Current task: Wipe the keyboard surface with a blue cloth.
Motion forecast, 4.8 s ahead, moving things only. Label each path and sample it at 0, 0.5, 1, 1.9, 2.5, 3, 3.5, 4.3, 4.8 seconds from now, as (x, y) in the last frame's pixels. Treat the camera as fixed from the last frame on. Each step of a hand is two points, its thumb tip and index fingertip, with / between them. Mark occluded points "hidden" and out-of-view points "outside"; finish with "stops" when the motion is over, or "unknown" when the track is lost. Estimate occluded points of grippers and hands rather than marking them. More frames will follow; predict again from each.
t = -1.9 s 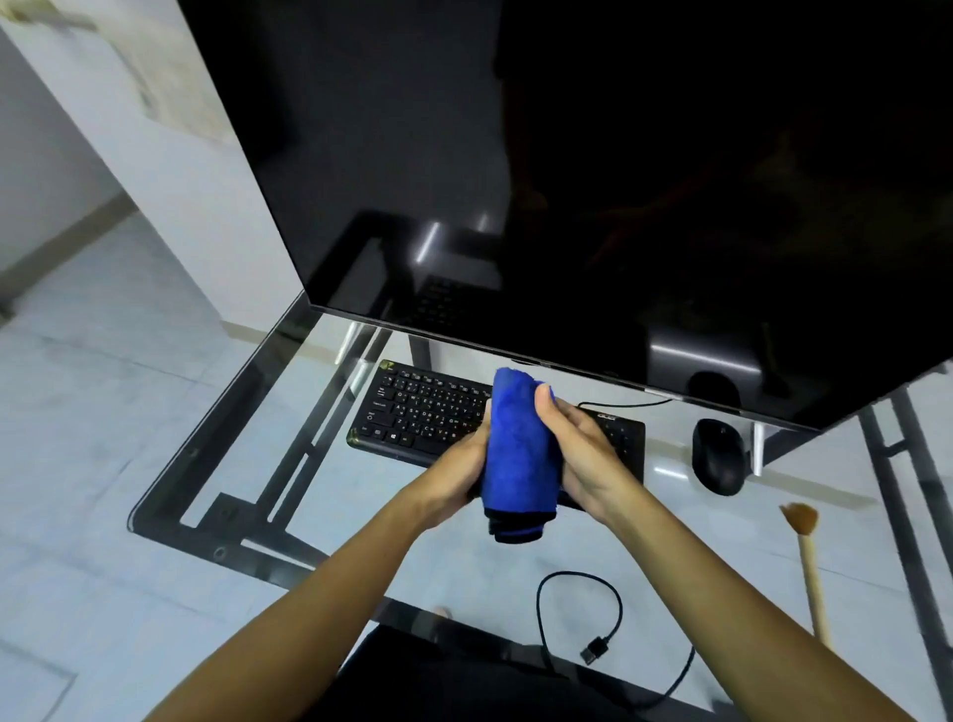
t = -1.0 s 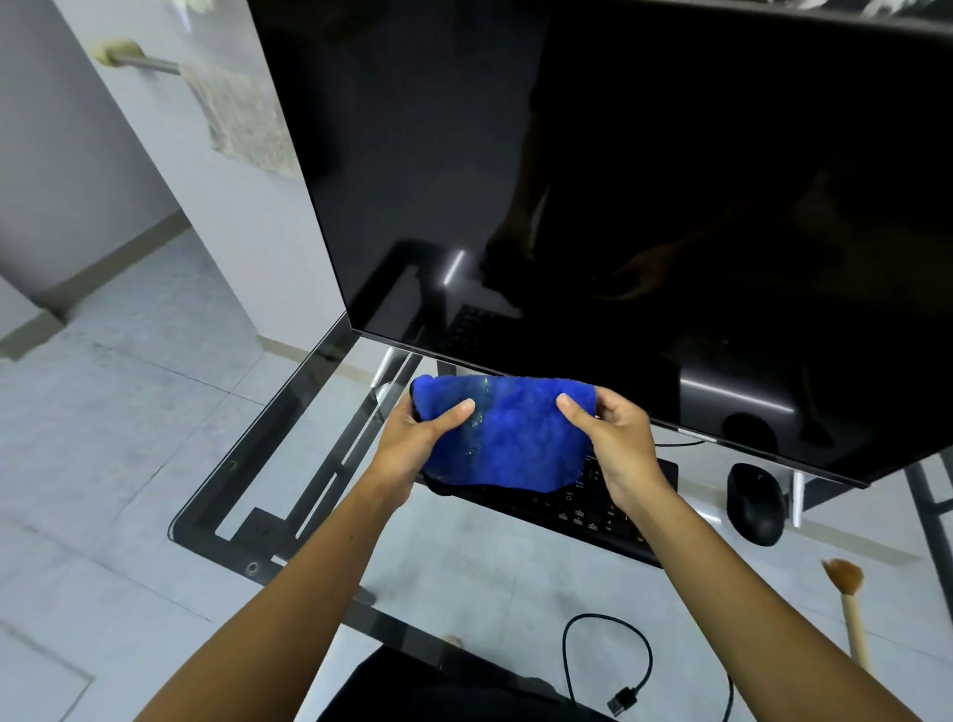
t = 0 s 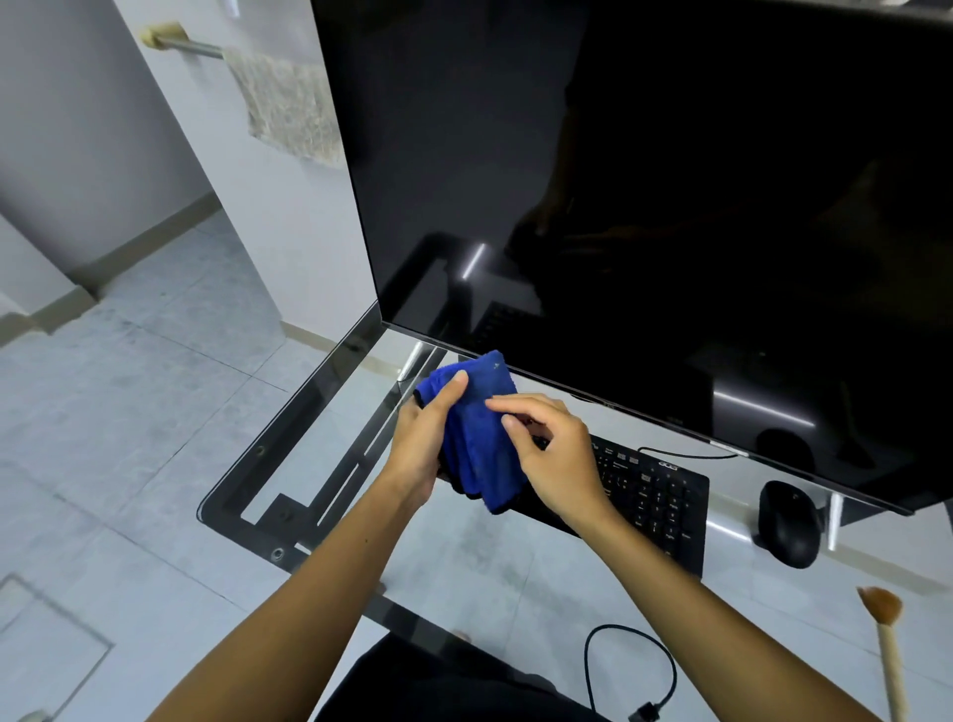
blue cloth: (476, 429) (440, 416) (380, 376) (386, 384) (388, 400) (410, 378) (353, 461) (398, 496) (414, 502)
left hand: (462, 372)/(471, 381) (438, 385)/(448, 389) (391, 347)/(383, 352) (377, 398)/(410, 379) (374, 425)/(417, 393) (407, 383)/(444, 350) (348, 493)/(390, 450) (406, 535)/(428, 484) (419, 525)/(457, 495)
right hand: (508, 414)/(495, 388) (461, 395)/(456, 397) (459, 430)/(477, 388) (457, 448)/(479, 395) (457, 448)/(478, 394) (456, 451)/(477, 397) (455, 452)/(478, 399) (462, 452)/(477, 399) (463, 454)/(476, 400)

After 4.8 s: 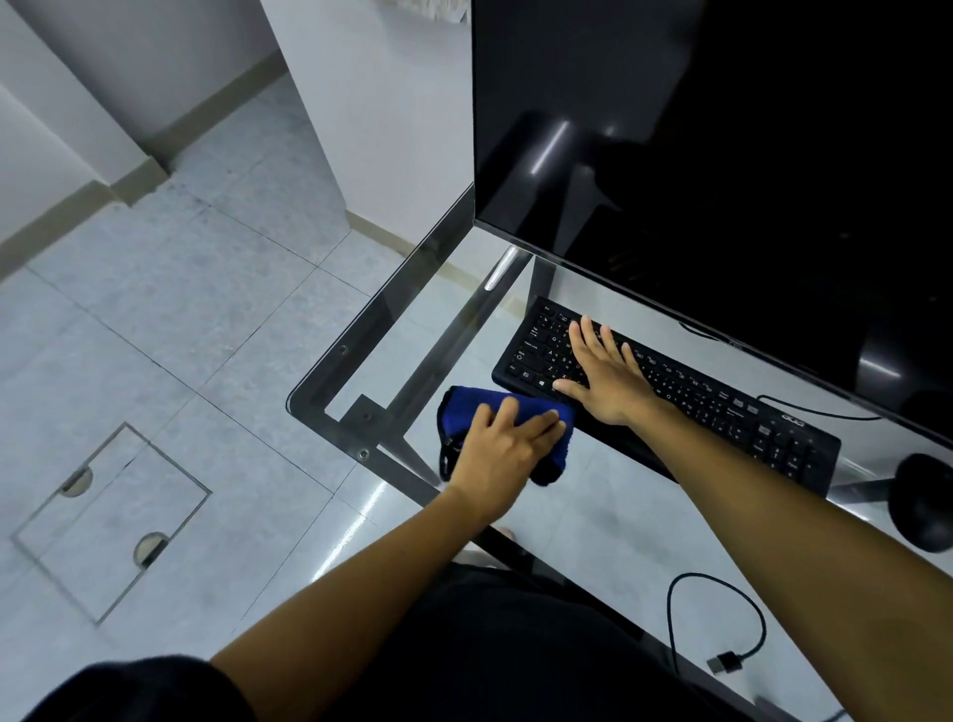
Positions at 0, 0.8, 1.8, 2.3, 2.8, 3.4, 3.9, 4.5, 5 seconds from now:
blue cloth: (503, 424) (421, 374) (470, 356) (484, 367) (471, 345) (459, 335) (456, 346) (489, 305) (535, 301)
left hand: (507, 449)/(548, 423) (437, 385)/(464, 347) (477, 388)/(514, 353) (507, 379)/(542, 344) (484, 353)/(520, 317) (467, 343)/(505, 311) (464, 361)/(508, 330) (493, 316)/(535, 279) (522, 311)/(572, 270)
right hand: (556, 381)/(575, 323) (558, 381)/(575, 322) (559, 381)/(575, 320) (558, 381)/(574, 320) (558, 381)/(576, 320) (558, 381)/(576, 319) (558, 381)/(576, 320) (556, 381)/(573, 319) (589, 416)/(637, 340)

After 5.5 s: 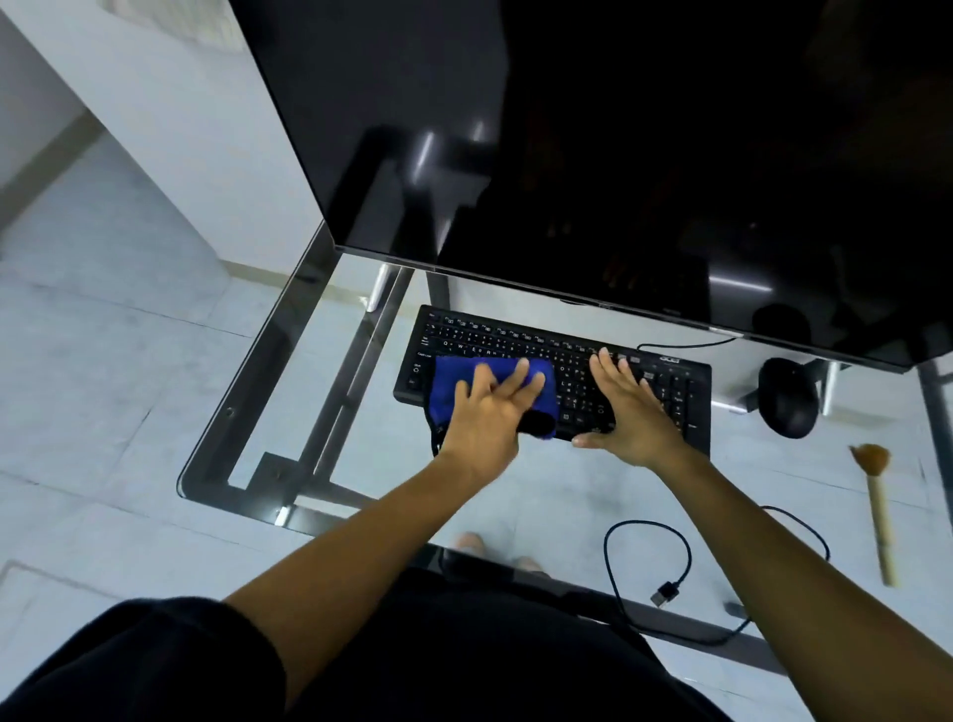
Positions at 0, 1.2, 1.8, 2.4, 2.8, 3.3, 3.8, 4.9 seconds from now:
blue cloth: (491, 390) (515, 351) (453, 361) (537, 412) (515, 351) (648, 366) (621, 352) (634, 368)
left hand: (501, 422)/(536, 366) (537, 374)/(536, 310) (451, 401)/(486, 341) (504, 464)/(566, 419) (518, 379)/(530, 321) (649, 387)/(693, 344) (631, 379)/(669, 338) (614, 388)/(669, 358)
right hand: (571, 440)/(594, 353) (615, 435)/(655, 358) (623, 441)/(656, 357) (634, 448)/(658, 358) (657, 452)/(693, 365) (662, 453)/(699, 366) (664, 452)/(678, 402) (675, 472)/(687, 423)

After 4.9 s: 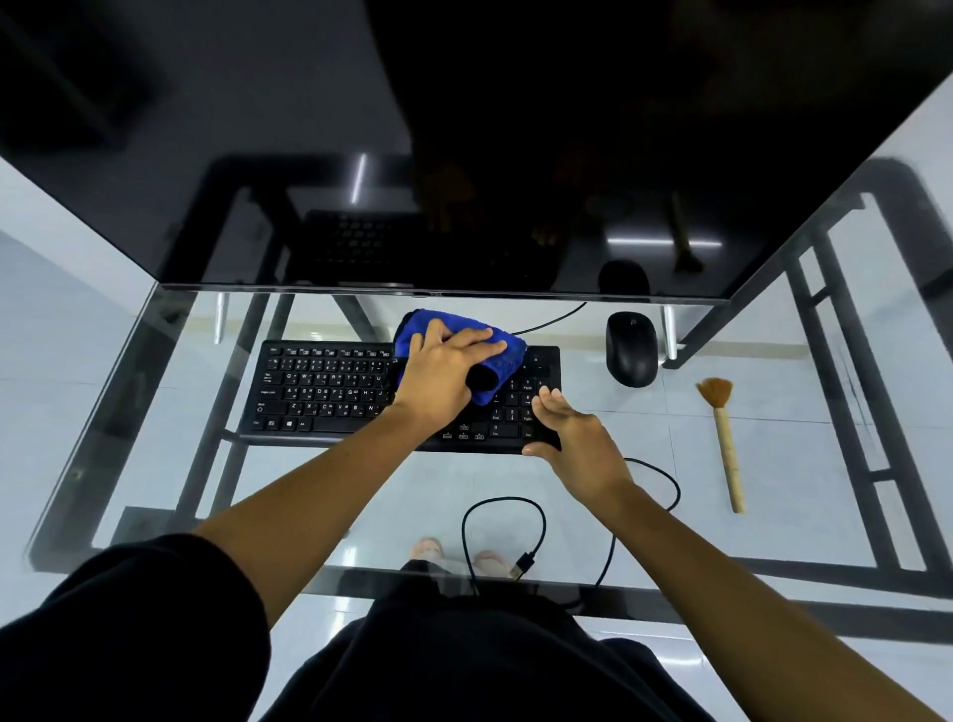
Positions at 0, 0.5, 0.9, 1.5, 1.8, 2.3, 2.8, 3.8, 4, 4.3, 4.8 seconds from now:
blue cloth: (465, 350) (520, 339) (443, 334) (462, 336) (471, 341) (510, 343) (507, 350) (488, 394) (490, 413) (514, 399) (713, 420)
left hand: (449, 373)/(498, 334) (496, 353)/(553, 329) (416, 355)/(472, 335) (434, 347)/(495, 331) (458, 356)/(511, 331) (515, 367)/(556, 329) (503, 379)/(557, 345) (460, 410)/(499, 364) (493, 399)/(492, 361) (497, 356)/(508, 358) (701, 376)/(719, 381)
right hand: (523, 443)/(533, 392) (523, 443)/(534, 393) (523, 443)/(533, 393) (524, 443)/(535, 393) (541, 445)/(536, 396) (574, 446)/(570, 418) (562, 445)/(567, 442) (554, 411)/(562, 391) (539, 376)/(532, 358) (539, 348)/(544, 340) (765, 411)/(756, 394)

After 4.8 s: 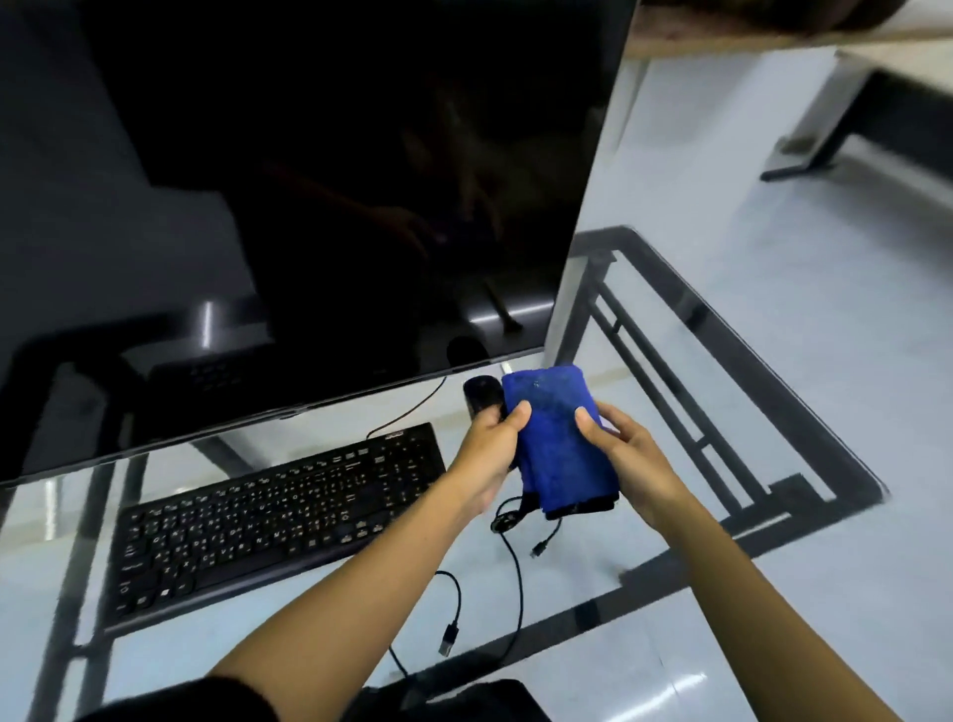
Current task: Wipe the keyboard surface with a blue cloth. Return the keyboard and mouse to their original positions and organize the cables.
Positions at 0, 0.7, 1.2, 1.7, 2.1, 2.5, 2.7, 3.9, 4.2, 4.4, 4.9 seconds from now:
blue cloth: (561, 439) (641, 436) stops
black keyboard: (283, 518) (283, 518) (283, 518) (297, 512) (274, 496) (261, 450) (261, 448) (264, 460) stops
black mouse: (482, 396) (482, 396) (482, 396) (482, 396) (482, 396) (482, 396) (482, 396) (464, 386) (459, 398) stops
black USB cable: (499, 595) (499, 595) (499, 595) (499, 595) (499, 595) (499, 595) (499, 595) (499, 595) (499, 595) (469, 584) (425, 465)
left hand: (534, 407)/(548, 407) (628, 448)/(611, 410) (471, 432)/(472, 402) (157, 604)/(117, 584) (146, 579)/(134, 562) (157, 514)/(141, 507) (164, 515)/(135, 499) (428, 536)/(413, 492) (433, 573)/(427, 560) (413, 549)/(412, 547) (357, 360)/(368, 377)
right hand: (578, 418)/(573, 408) (657, 440)/(664, 410) (514, 424)/(513, 386) (412, 493)/(431, 446) (405, 474)/(425, 434) (392, 433)/(413, 397) (396, 435)/(413, 399) (479, 433)/(484, 390) (449, 528)/(443, 509) (436, 559)/(431, 542) (394, 362)/(380, 344)

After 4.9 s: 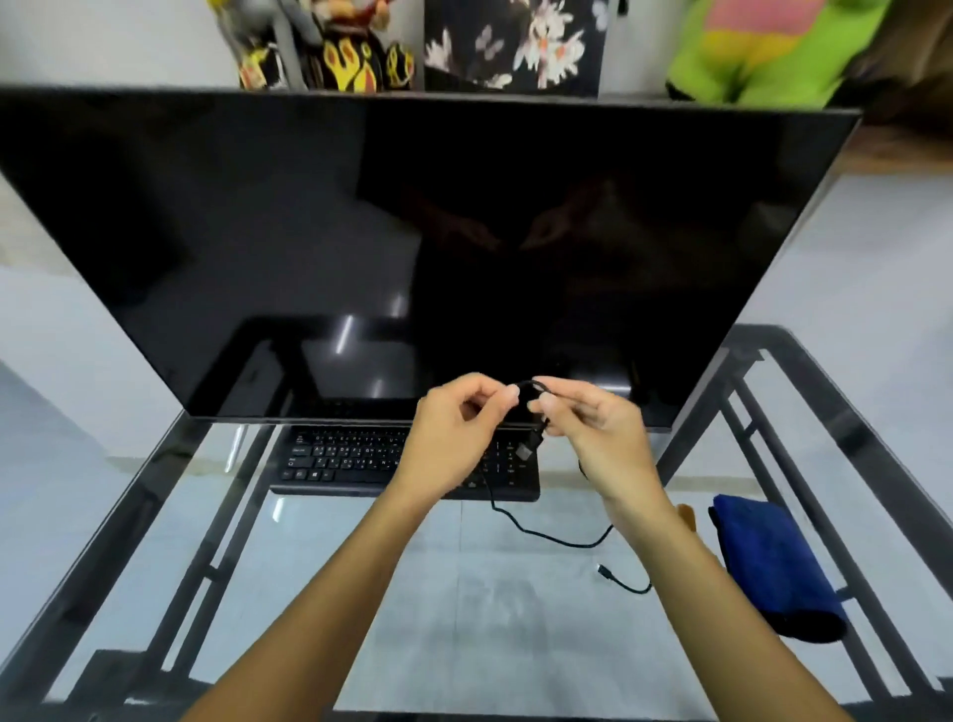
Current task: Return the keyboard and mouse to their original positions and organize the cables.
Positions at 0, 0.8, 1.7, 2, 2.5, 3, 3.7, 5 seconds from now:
black USB cable: (539, 499) (515, 221) (486, 214) (504, 223) (500, 164) (445, 110) (490, 252) (495, 319)
left hand: (512, 386)/(516, 403) (448, 181)/(463, 185) (478, 167)/(478, 156) (480, 181)/(502, 197) (430, 111)/(466, 99) (368, 48)/(390, 28) (471, 213)/(474, 227) (471, 265)/(467, 277)
right hand: (542, 396)/(535, 377) (542, 234)/(510, 253) (474, 233)/(462, 231) (490, 192)/(525, 195) (546, 200)/(545, 208) (515, 266)/(501, 259) (503, 184)/(502, 202) (509, 328)/(496, 294)

